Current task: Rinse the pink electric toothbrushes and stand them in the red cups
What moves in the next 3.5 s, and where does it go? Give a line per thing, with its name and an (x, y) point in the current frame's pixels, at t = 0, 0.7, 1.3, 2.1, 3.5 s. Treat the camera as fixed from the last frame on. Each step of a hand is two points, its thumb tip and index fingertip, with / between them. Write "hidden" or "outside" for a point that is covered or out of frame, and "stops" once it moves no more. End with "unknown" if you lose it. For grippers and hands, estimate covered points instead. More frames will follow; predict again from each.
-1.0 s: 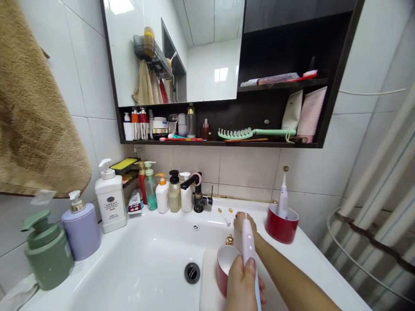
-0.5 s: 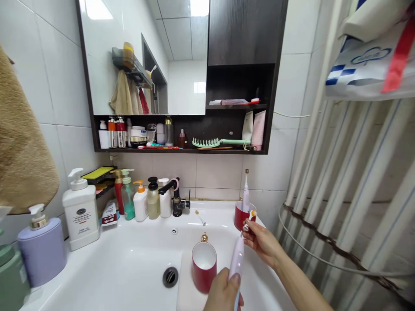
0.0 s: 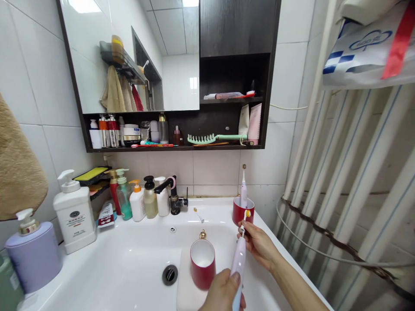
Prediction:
pink electric toothbrush handle: (238, 268) (238, 268) (237, 267) (233, 264) (206, 243)
toothbrush head with yellow bristles: (244, 222) (245, 221) (248, 220) (242, 218) (207, 206)
left hand: (237, 269)/(240, 286) (235, 270)/(241, 286) (237, 270)/(237, 285) (235, 267)/(235, 281) (200, 277)/(206, 269)
right hand: (241, 221)/(241, 226) (241, 223)/(241, 228) (241, 222)/(243, 230) (234, 226)/(235, 234) (204, 223)/(202, 229)

